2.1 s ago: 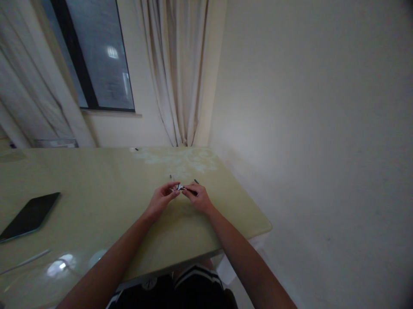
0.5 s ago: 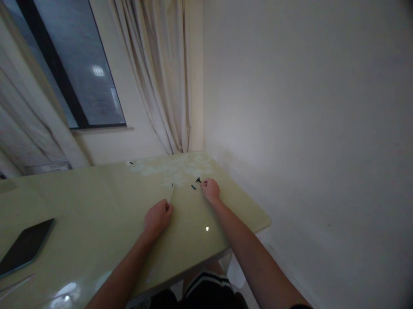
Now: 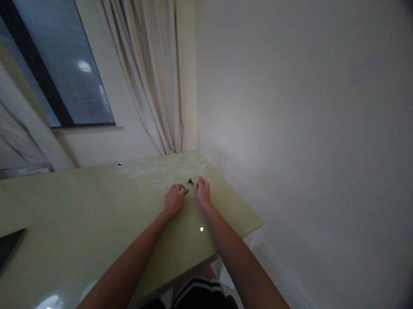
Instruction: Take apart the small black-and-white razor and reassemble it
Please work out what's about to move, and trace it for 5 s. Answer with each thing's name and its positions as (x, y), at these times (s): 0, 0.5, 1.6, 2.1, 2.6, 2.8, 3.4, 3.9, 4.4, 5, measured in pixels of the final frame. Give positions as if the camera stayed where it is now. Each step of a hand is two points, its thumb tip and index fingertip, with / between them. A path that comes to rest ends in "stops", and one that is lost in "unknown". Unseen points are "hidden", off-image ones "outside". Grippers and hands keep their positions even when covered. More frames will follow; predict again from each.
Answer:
small white cleaning brush: (203, 174) (199, 176) (198, 177) (158, 188) (161, 194) (166, 192) (163, 195) (162, 190) (160, 199) (163, 195)
dark razor blade cartridge: (185, 191) (185, 186) (178, 189) (155, 200) (161, 203) (165, 204) (163, 205) (150, 197) stops
left hand: (187, 191)/(185, 189) (185, 190)/(182, 183) (181, 192)/(179, 190) (160, 203)/(154, 197) (166, 207)/(160, 200) (167, 208)/(163, 204) (167, 208)/(166, 199) (153, 199)/(150, 193) stops
right hand: (199, 176)/(196, 186) (196, 179)/(195, 187) (194, 181)/(194, 189) (158, 194)/(159, 201) (163, 200)/(165, 205) (167, 200)/(169, 204) (161, 202)/(163, 206) (169, 193)/(166, 190) (169, 197)/(167, 193) (170, 198)/(168, 193)

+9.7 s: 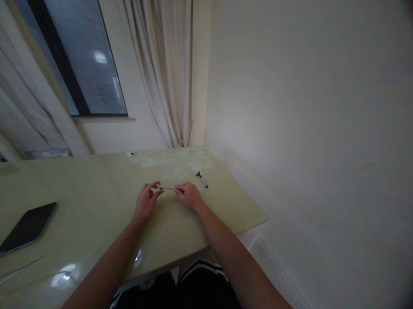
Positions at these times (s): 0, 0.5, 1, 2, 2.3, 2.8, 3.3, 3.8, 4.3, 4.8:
black-and-white razor handle: (203, 180) (203, 180) (203, 180) (203, 180) (203, 180) (203, 180) (203, 180) (194, 180) (160, 188) (158, 189)
small white cleaning brush: (172, 189) (173, 186) (174, 185) (207, 165) (213, 175) (213, 178) (210, 179) stops
dark razor blade cartridge: (159, 187) (160, 186) (162, 187) (172, 187) (190, 183) (192, 182) (190, 185) (151, 191) (149, 190) (143, 190)
dark razor blade cartridge: (197, 173) (197, 173) (197, 173) (197, 173) (197, 173) (197, 173) (197, 173) (188, 173) (158, 181) (155, 180)
left hand: (162, 188)/(160, 183) (162, 188)/(160, 182) (163, 190)/(162, 183) (172, 192)/(172, 186) (191, 187)/(190, 183) (193, 184)/(191, 180) (191, 187)/(191, 185) (152, 192)/(152, 190) (151, 193)/(151, 189) (146, 192)/(145, 189)
right hand: (176, 190)/(175, 188) (177, 190)/(175, 188) (177, 189)/(176, 186) (208, 173)/(206, 171) (216, 182)/(213, 180) (212, 181)/(210, 179) (209, 180)/(208, 177) (194, 183)/(196, 183) (158, 191)/(164, 189) (212, 181)/(209, 177)

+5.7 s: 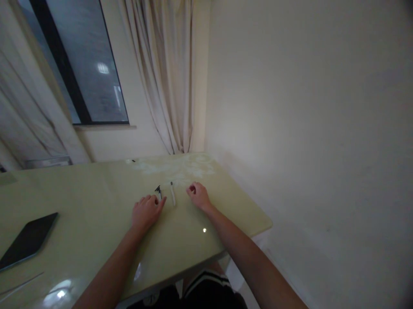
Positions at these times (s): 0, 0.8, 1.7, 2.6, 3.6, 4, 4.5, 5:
black-and-white razor handle: (160, 195) (200, 182) (196, 185) (186, 201) (211, 186) (211, 184) (200, 187) (198, 189)
dark razor blade cartridge: hidden (151, 200) (151, 200) (151, 200) (151, 200) (153, 199) (156, 198) (186, 191)
dark razor blade cartridge: (157, 188) (196, 175) (189, 179) (177, 195) (201, 188) stops
left hand: (162, 198)/(156, 205) (185, 197)/(180, 202) (154, 199)/(149, 195) (177, 199)/(178, 191) (202, 191)/(199, 183) (162, 200)/(158, 190) (159, 201)/(154, 198) (185, 191)/(185, 187)
right hand: (187, 189)/(188, 191) (199, 183)/(196, 187) (195, 188)/(193, 189) (181, 194)/(181, 204) (216, 175)/(210, 182) (215, 174)/(210, 180) (201, 182)/(202, 189) (197, 179)/(193, 184)

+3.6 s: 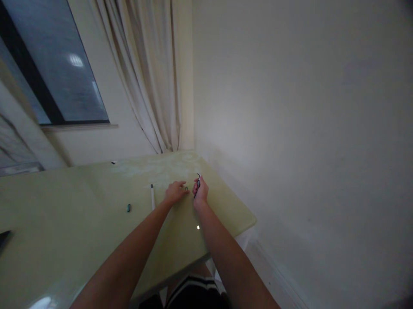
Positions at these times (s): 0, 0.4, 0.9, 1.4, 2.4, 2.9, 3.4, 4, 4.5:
black-and-white razor handle: (197, 185) (197, 183) (186, 188) (182, 190) (175, 196) (175, 196) (174, 195) (173, 194) (172, 183)
dark razor blade cartridge: (129, 208) (131, 206) (133, 203) (165, 194) (161, 194) (163, 197) (161, 197) (159, 195) (153, 185)
left hand: (188, 191)/(185, 183) (144, 204)/(141, 194) (139, 206)/(135, 202) (166, 194)/(168, 188) (165, 199)/(164, 188) (168, 201)/(167, 189) (164, 194)/(165, 202) (163, 196)/(166, 194) (155, 192)/(159, 185)
right hand: (201, 174)/(196, 181) (201, 172)/(196, 179) (186, 182)/(188, 189) (180, 180)/(176, 185) (168, 192)/(168, 198) (167, 195)/(167, 198) (165, 198)/(166, 197) (166, 199)/(167, 193) (167, 184)/(167, 185)

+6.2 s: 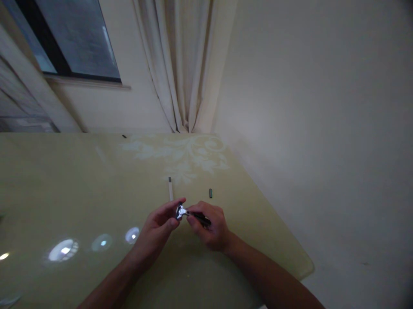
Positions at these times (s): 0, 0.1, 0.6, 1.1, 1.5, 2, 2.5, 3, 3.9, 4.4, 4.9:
black-and-white razor handle: (195, 216) (195, 217) (196, 216) (195, 216) (196, 217) (196, 218) (196, 217) (197, 218) (198, 213) (222, 181) (223, 178)
small white cleaning brush: (171, 190) (171, 190) (171, 190) (171, 190) (171, 190) (171, 190) (171, 190) (171, 190) (171, 190) (171, 195) (186, 181)
dark razor blade cartridge: (179, 211) (179, 211) (179, 211) (178, 212) (178, 212) (179, 214) (179, 214) (179, 215) (181, 212) (213, 177) (216, 179)
left hand: (180, 218)/(182, 200) (180, 218)/(183, 200) (180, 220)/(183, 200) (181, 219)/(181, 200) (180, 221)/(182, 202) (181, 223)/(182, 204) (183, 222)/(183, 205) (182, 222)/(184, 206) (184, 218)/(184, 201) (177, 206)/(167, 211) (186, 193)/(179, 203)
right hand: (189, 220)/(184, 214) (189, 219)/(184, 215) (190, 218)/(185, 214) (189, 219)/(185, 214) (190, 219)/(182, 214) (190, 219)/(181, 212) (192, 218)/(181, 211) (193, 218)/(183, 213) (192, 215)/(184, 210) (219, 179)/(218, 183) (218, 175)/(219, 182)

